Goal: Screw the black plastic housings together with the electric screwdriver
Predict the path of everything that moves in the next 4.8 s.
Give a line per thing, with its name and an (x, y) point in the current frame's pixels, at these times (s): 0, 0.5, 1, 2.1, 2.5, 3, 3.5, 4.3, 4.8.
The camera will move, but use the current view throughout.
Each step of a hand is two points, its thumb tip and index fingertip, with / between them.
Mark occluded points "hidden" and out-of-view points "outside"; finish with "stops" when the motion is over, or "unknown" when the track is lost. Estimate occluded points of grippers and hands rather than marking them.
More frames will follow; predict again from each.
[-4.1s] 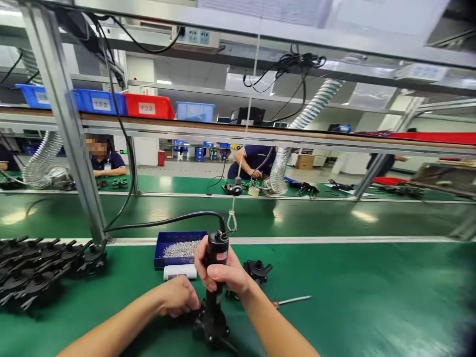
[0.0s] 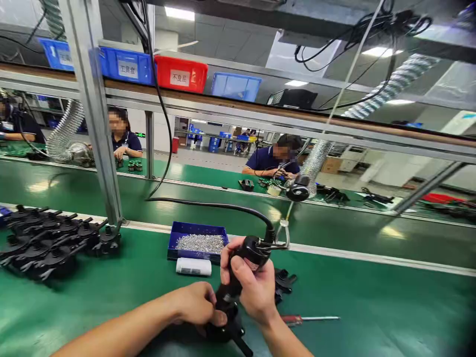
black electric screwdriver: (241, 268) (245, 270) (244, 267) (240, 268) (240, 269) (236, 265) (241, 263) (247, 255) (245, 259)
black plastic housing: (227, 323) (229, 324) (228, 324) (227, 327) (228, 326) (225, 308) stops
left hand: (257, 324)/(244, 306) (253, 323)/(246, 305) (255, 321)/(245, 303) (260, 323)/(244, 304) (253, 319)/(243, 302) (235, 249)/(235, 254) (235, 237)/(231, 231) (236, 288)/(230, 288) (242, 288)/(236, 288)
right hand: (258, 251)/(256, 246) (265, 254)/(260, 247) (260, 248)/(258, 245) (290, 253)/(257, 237) (284, 253)/(255, 239) (254, 238)/(250, 235) (261, 240)/(256, 239) (274, 234)/(265, 229) (272, 238)/(264, 232)

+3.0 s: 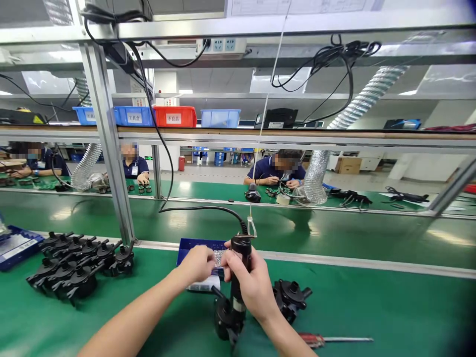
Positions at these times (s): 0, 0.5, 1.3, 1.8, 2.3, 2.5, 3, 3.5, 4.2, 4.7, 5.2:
black electric screwdriver: (239, 276) (243, 272) (248, 265) (245, 268) (243, 268) (246, 267) (243, 266) (241, 266) (243, 270) (241, 275) (239, 271)
black plastic housing: (228, 319) (228, 319) (228, 319) (228, 319) (235, 323) (239, 325) (238, 320) (237, 321) (235, 315) (235, 315) (234, 319)
left hand: (244, 264)/(244, 269) (244, 252)/(240, 246) (248, 306)/(241, 305) (253, 306)/(247, 305) (264, 319)/(250, 310) (267, 321)/(256, 310) (266, 317)/(256, 307) (275, 335)/(268, 289) (269, 352)/(271, 285) (270, 351)/(276, 292) (267, 352)/(269, 286)
right hand: (254, 248)/(252, 246) (258, 250)/(256, 249) (270, 243)/(264, 240) (268, 247)/(262, 243) (263, 246)/(258, 243) (266, 246)/(261, 243) (266, 246)/(259, 243) (257, 248)/(257, 244) (257, 253)/(256, 250) (246, 261)/(251, 262) (250, 256)/(255, 255)

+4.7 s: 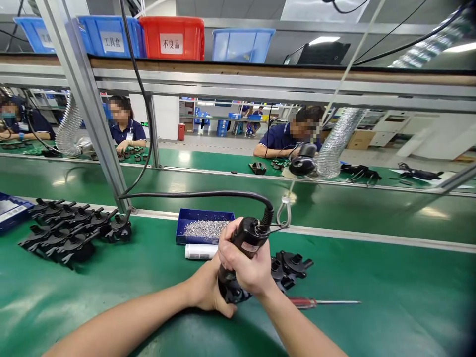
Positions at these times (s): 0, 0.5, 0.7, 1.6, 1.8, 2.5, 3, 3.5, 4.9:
black electric screwdriver: (242, 252) (240, 249) (278, 248) (252, 240) (257, 235) (254, 245) (255, 252) (255, 242) (245, 238)
black plastic housing: (234, 287) (231, 286) (225, 280) (224, 278) (222, 277) (223, 277) (223, 278) (229, 289) (229, 291)
left hand: (265, 310)/(274, 260) (261, 310)/(267, 254) (261, 301)/(255, 245) (262, 285)/(259, 253) (261, 286)/(257, 250) (253, 304)/(261, 249) (254, 304)/(261, 250) (266, 323)/(265, 257) (258, 332)/(262, 257)
right hand: (248, 238)/(253, 237) (254, 233)/(259, 231) (285, 233)/(289, 228) (261, 234)/(268, 233) (268, 227)/(275, 225) (263, 245)/(266, 237) (264, 254)/(269, 248) (270, 228)/(276, 225) (261, 216)/(267, 222)

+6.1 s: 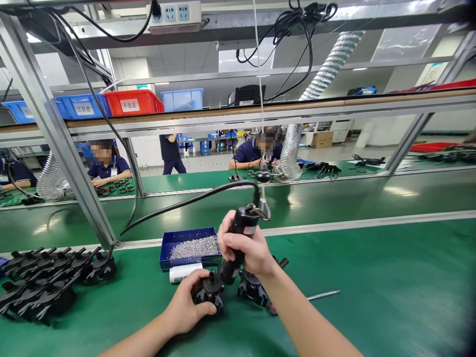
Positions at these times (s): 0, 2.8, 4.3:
black electric screwdriver: (237, 245) (279, 245) (234, 240)
black plastic housing: hidden (172, 349) (221, 308)
left hand: (248, 307)/(240, 274) (200, 328)/(200, 313) (232, 269)/(228, 274)
right hand: (249, 233)/(254, 230) (267, 223)/(274, 224) (244, 227)/(250, 228)

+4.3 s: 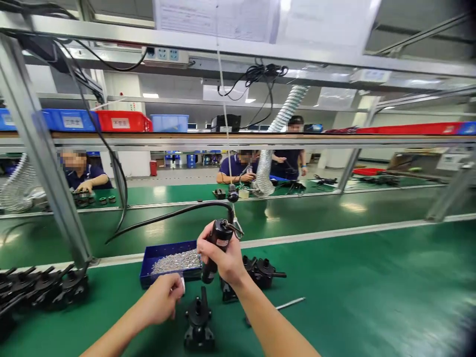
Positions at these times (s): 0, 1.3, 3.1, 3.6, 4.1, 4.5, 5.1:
black electric screwdriver: (215, 251) (201, 276) (198, 268) (200, 272) (199, 273) (198, 272) (195, 274)
black plastic housing: (199, 327) (202, 344) (202, 325) (202, 334) stops
left hand: (213, 284)/(209, 290) (229, 327)/(219, 321) (235, 323)/(222, 310) (235, 324)/(222, 306) (236, 326)/(223, 310) (236, 326)/(222, 309) (236, 326)/(223, 314)
right hand: (224, 239)/(230, 239) (211, 258)/(217, 254) (232, 250)/(215, 246) (223, 256)/(215, 249) (218, 257)/(213, 252) (230, 248)/(213, 248) (233, 244)/(209, 246)

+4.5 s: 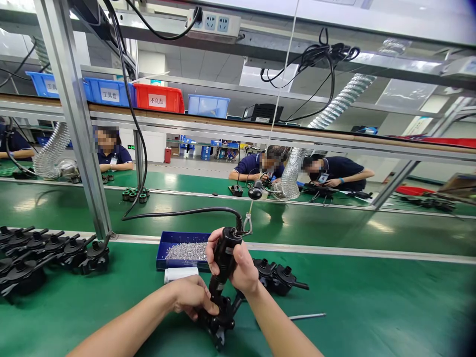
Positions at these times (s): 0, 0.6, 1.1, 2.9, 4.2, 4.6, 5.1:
black electric screwdriver: (224, 261) (221, 262) (224, 265) (214, 261) (228, 259) (222, 260) (221, 261)
black plastic housing: (219, 319) (218, 320) (219, 319) (217, 311) stops
left hand: (249, 316)/(235, 297) (250, 317)/(235, 302) (249, 316)/(240, 306) unknown
right hand: (262, 244)/(239, 239) (264, 239)/(236, 236) (266, 245)/(238, 243) (228, 247)/(231, 239) (243, 236)/(247, 235) (235, 236)/(241, 234) (234, 235)/(241, 233)

